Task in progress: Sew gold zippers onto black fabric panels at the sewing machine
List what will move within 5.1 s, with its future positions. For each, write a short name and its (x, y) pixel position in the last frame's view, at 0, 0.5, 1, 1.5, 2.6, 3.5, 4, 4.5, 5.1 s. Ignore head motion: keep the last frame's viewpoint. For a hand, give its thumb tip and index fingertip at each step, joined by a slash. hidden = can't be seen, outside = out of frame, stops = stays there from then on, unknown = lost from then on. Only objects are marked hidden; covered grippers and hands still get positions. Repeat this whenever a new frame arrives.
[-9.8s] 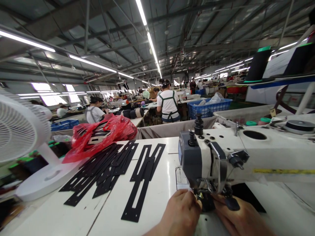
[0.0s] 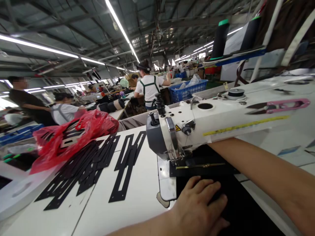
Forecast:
black fabric panel with gold zipper: (229, 190) (233, 192) (222, 185) (213, 187) (205, 177) (207, 179) (207, 180) (207, 177) (205, 176)
left hand: (231, 227)/(229, 199) (234, 224)/(231, 194) (214, 203)/(214, 191) (174, 176)/(179, 172) (176, 177)/(178, 174) (175, 173)/(177, 172) (173, 172)/(176, 172) stops

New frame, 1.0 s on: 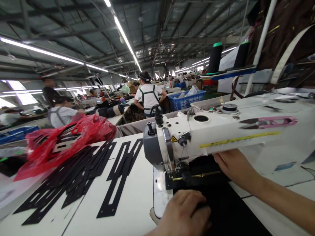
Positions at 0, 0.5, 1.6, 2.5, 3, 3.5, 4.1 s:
black fabric panel with gold zipper: (219, 200) (210, 203) (202, 190) (203, 193) (204, 194) (204, 191) (201, 190)
left hand: (210, 221)/(210, 207) (169, 188)/(175, 184) (171, 189)/(174, 187) (171, 185)/(173, 184) (169, 184)/(172, 184) stops
right hand: (211, 160)/(205, 155) (204, 171)/(206, 181) (182, 190)/(176, 186) (180, 185)/(171, 178) (179, 184)/(172, 178) (180, 183)/(171, 176) (182, 181)/(171, 178)

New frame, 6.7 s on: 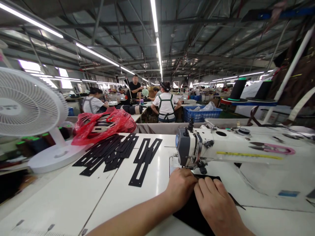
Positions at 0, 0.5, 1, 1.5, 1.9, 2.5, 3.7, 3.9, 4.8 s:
black fabric panel with gold zipper: (202, 206) (207, 207) (207, 197) (208, 198) (208, 200) (204, 196) (206, 198) (207, 191) (209, 191)
left hand: (194, 181)/(196, 187) (192, 180)/(197, 181) (182, 196)/(182, 201) (182, 191)/(182, 193) (182, 193)/(183, 193) (180, 187)/(187, 178) (187, 187)/(190, 187) (187, 186)/(191, 185) (186, 193)/(186, 194)

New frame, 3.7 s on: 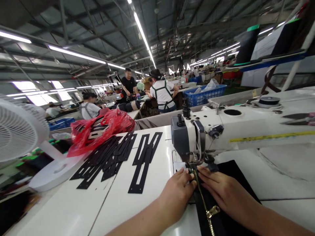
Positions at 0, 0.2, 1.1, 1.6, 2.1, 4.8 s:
black fabric panel with gold zipper: (222, 198) (223, 189) (225, 187) (213, 166) (216, 173) (232, 199)
left hand: (196, 187)/(200, 185) (196, 185)/(200, 183) (196, 193)/(196, 195) (196, 180)/(190, 182) (199, 190)/(191, 182) (208, 227)/(207, 200)
right hand: (207, 180)/(195, 174) (206, 178)/(194, 173) (227, 155)/(221, 159) unknown

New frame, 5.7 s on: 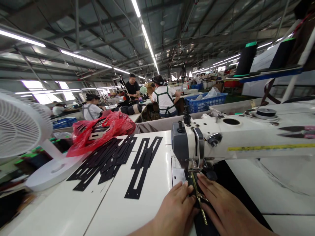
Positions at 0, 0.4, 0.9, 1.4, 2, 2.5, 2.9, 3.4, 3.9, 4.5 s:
black fabric panel with gold zipper: (221, 191) (220, 186) (217, 185) (215, 187) (210, 177) (221, 184) (219, 176) (215, 178) (214, 173) (214, 173)
left hand: (197, 209)/(201, 200) (193, 194)/(197, 192) (198, 192)/(199, 188) (193, 195)/(199, 190) (194, 195)/(190, 195) (194, 193)/(195, 196) (193, 185)/(192, 188) (192, 187)/(192, 191) (192, 184)/(191, 185) (192, 184)/(190, 185)
right hand: (206, 201)/(196, 182) (202, 186)/(192, 177) (199, 173)/(200, 178) (201, 173)/(201, 177) (203, 190)/(200, 194) (214, 201)/(196, 194) (208, 189)/(193, 184) (209, 189)/(194, 184) (205, 181)/(193, 179) (204, 181)/(194, 180)

